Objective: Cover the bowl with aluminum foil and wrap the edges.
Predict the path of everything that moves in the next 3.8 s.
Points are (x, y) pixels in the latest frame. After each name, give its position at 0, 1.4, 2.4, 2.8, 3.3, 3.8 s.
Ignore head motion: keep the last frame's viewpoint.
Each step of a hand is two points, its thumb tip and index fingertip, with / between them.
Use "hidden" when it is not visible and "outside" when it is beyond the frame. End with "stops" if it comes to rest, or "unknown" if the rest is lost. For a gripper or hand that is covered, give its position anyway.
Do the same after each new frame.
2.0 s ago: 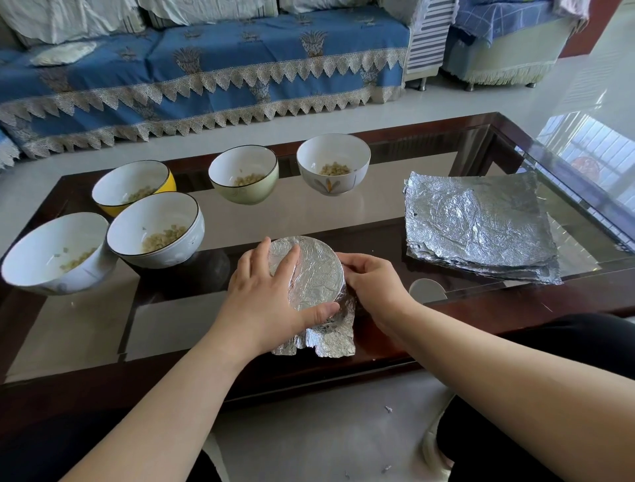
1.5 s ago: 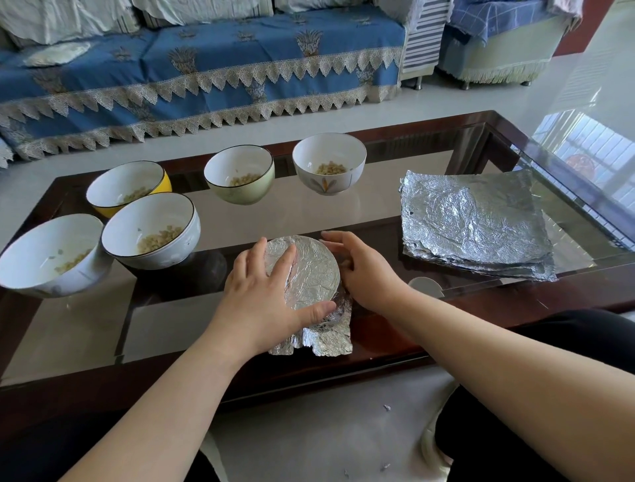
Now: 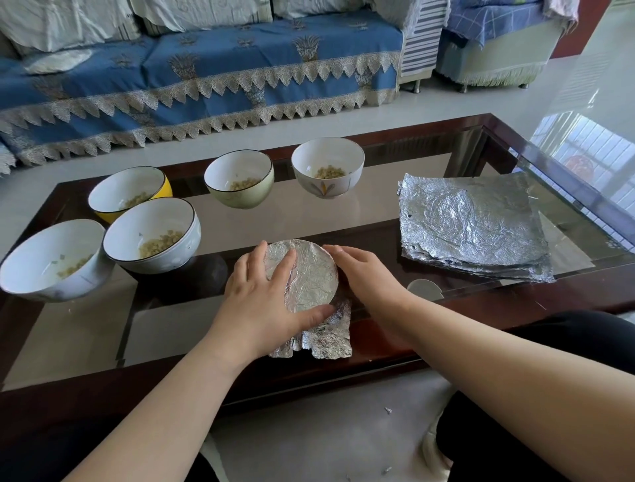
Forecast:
left hand: (330, 307)/(290, 244) (332, 299)/(290, 245) (332, 294)/(295, 239) (330, 293)/(293, 240) (329, 291)/(291, 239) (324, 289)/(287, 239)
right hand: (328, 245)/(314, 250) (317, 244)/(308, 256) (330, 257)/(322, 254) (330, 261)/(326, 262) (338, 264)/(322, 254) (324, 295)/(324, 267)

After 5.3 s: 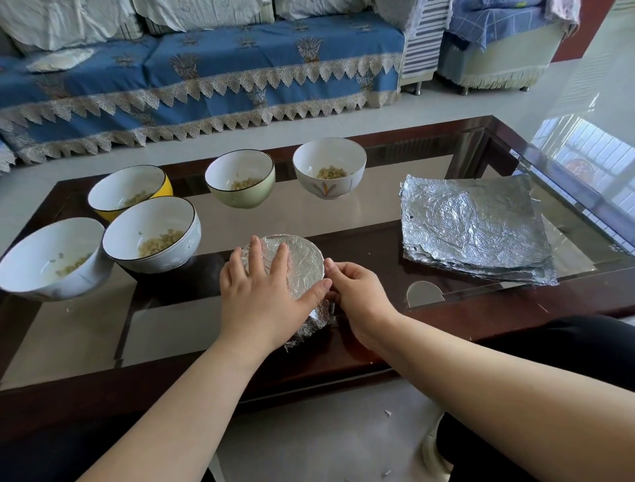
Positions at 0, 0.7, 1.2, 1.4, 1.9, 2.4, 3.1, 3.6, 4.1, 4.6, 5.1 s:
left hand: (324, 282)/(281, 241) (326, 278)/(281, 240) (321, 277)/(278, 240) (320, 271)/(276, 238) (322, 297)/(288, 232) (328, 291)/(290, 237) (326, 287)/(283, 236) (329, 281)/(280, 239) (329, 281)/(280, 240) (330, 280)/(279, 242) (316, 270)/(279, 242)
right hand: (323, 260)/(316, 274) (338, 258)/(337, 237) (315, 250)/(310, 246) (316, 248)/(305, 254) (321, 240)/(324, 265) (323, 243)/(305, 258) (329, 260)/(324, 267) (323, 263)/(306, 270) (330, 261)/(320, 270) (325, 262)/(321, 265) (344, 270)/(334, 254)

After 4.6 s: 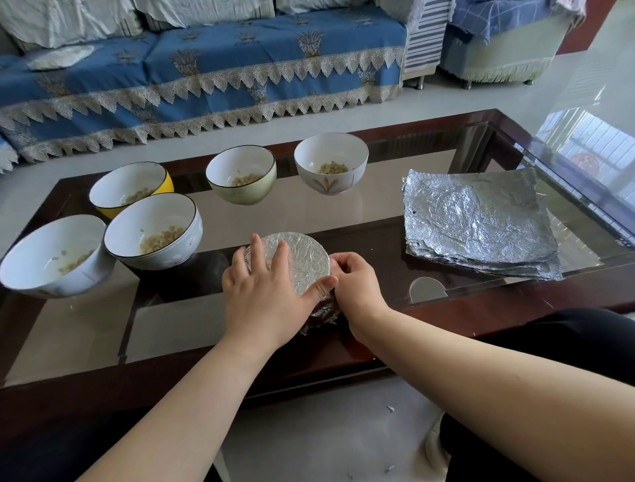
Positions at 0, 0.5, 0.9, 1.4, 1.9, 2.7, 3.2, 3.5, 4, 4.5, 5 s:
left hand: (332, 276)/(281, 238) (318, 266)/(280, 238) (296, 266)/(262, 234) (331, 305)/(295, 237) (333, 300)/(296, 238) (336, 293)/(295, 236) (333, 291)/(287, 239) (330, 304)/(289, 230) (334, 307)/(293, 234) (332, 305)/(292, 235) (336, 298)/(291, 236)
right hand: (327, 258)/(323, 262) (346, 266)/(336, 250) (327, 245)/(325, 233) (343, 254)/(325, 251) (335, 249)/(329, 257) (359, 254)/(343, 245) (338, 268)/(325, 254) (336, 266)/(328, 249) (334, 261)/(333, 277) (331, 262)/(325, 264) (317, 282)/(320, 252)

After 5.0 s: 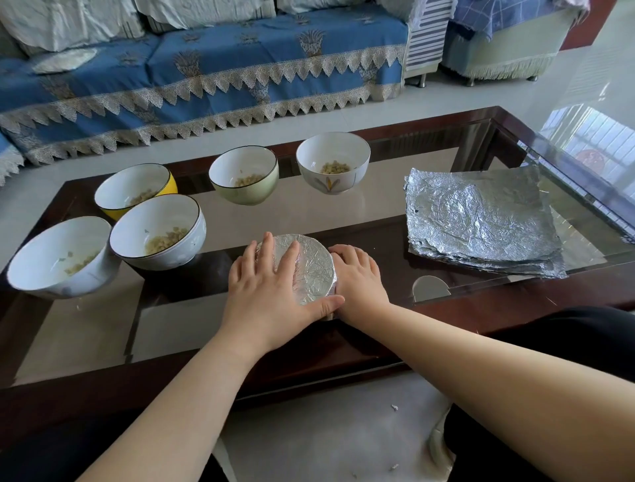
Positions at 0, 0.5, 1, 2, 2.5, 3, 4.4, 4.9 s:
left hand: (339, 297)/(293, 235) (336, 285)/(291, 235) (334, 284)/(287, 235) (327, 294)/(294, 236) (330, 288)/(295, 236) (331, 278)/(287, 234) (326, 276)/(285, 239) (310, 311)/(280, 245)
right hand: (320, 281)/(322, 251) (332, 264)/(326, 239) (325, 249)/(313, 244) (330, 244)/(330, 266) (330, 248)/(325, 250) (336, 259)/(323, 254) (350, 252)/(335, 249) (340, 246)/(324, 250)

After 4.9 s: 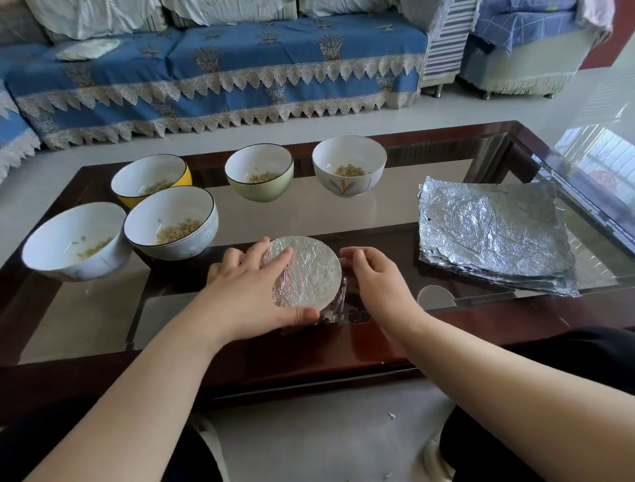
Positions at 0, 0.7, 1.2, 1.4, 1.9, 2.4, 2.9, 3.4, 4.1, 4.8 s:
foil-covered bowl: (302, 276) (306, 273) (307, 268) (306, 267) (308, 267) (303, 263) (304, 262) (304, 261) (305, 258) (291, 257)
left hand: (320, 311)/(292, 243) (324, 320)/(297, 234) (338, 307)/(283, 229) (338, 308)/(283, 228) (341, 308)/(297, 231) (337, 298)/(293, 229) (337, 295)/(289, 228) (340, 298)/(290, 227) (339, 293)/(290, 221) (168, 234)/(173, 245)
right hand: (353, 248)/(336, 252) (347, 253)/(338, 260) (364, 256)/(352, 249) (359, 257)/(343, 249) (349, 270)/(338, 246) (347, 267)/(334, 242) (351, 266)/(336, 251) (342, 280)/(336, 265) (339, 255)/(331, 273) (322, 263)/(318, 267)

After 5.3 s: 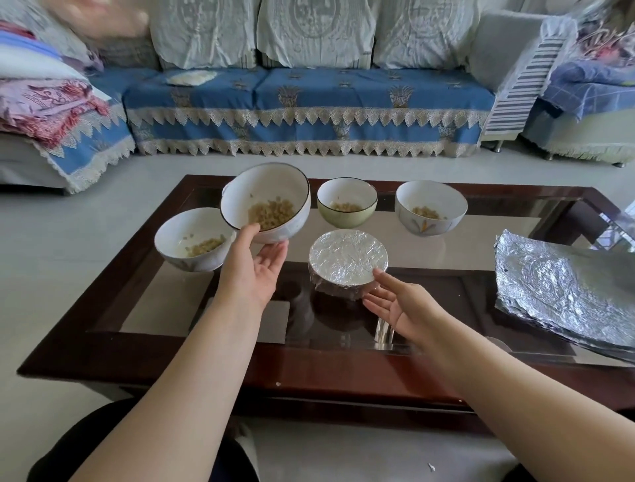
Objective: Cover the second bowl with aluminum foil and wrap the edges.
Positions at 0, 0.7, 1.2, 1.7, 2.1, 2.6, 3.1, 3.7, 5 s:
foil-covered bowl: (348, 262) (310, 249) (295, 232) stops
white bowl with dark rim: (266, 203) (296, 200) (394, 277) (402, 283) (401, 283) (399, 287) hidden hidden hidden
aluminum foil sheet: (570, 288) (570, 288) (570, 288) (572, 289) (573, 287) (514, 223) (419, 274) (399, 285) (406, 291)
left hand: (264, 224)/(265, 230) (283, 224)/(286, 229) (361, 282)/(362, 281) (367, 279)/(373, 284) (363, 270)/(368, 267) (362, 284)/(362, 260) (359, 262)/(341, 263) (350, 240)/(309, 211) (435, 317)/(405, 257)
right hand: (372, 271)/(365, 278) (323, 241)/(324, 263) (474, 286)/(481, 286) (493, 304)/(514, 283) (525, 273)/(518, 284) (517, 236)/(513, 234) (380, 339)/(384, 298) (443, 276)/(452, 266) (441, 285)/(443, 290)

